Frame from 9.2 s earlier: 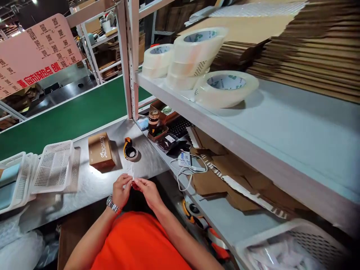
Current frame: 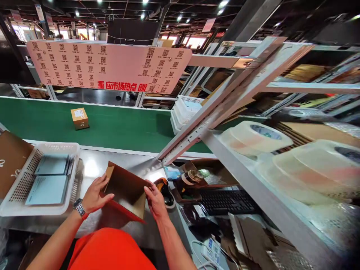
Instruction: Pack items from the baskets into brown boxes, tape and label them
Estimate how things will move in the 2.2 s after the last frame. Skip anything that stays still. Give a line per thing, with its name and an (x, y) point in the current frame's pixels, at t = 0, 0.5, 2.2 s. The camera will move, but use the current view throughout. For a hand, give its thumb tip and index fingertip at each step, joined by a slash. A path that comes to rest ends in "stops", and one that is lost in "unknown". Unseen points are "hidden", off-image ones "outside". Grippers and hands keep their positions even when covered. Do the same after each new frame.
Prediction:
brown folding cardboard box: (126, 195) (124, 197) (120, 210)
yellow tape dispenser: (165, 194) (165, 194) (130, 202)
left hand: (112, 196)/(111, 179) (115, 190)/(103, 169) (113, 183)/(111, 183)
right hand: (143, 187)/(143, 182) (142, 181)/(137, 186) (138, 199)/(135, 192)

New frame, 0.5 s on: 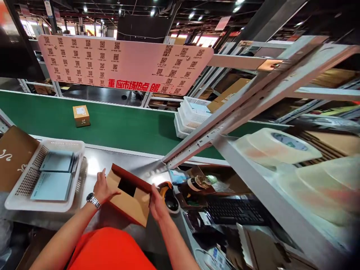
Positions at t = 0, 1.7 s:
brown folding cardboard box: (128, 197) (124, 209)
yellow tape dispenser: (169, 197) (136, 203)
left hand: (119, 189)/(107, 168) (118, 181)/(115, 181)
right hand: (148, 182)/(142, 186) (143, 200)/(140, 192)

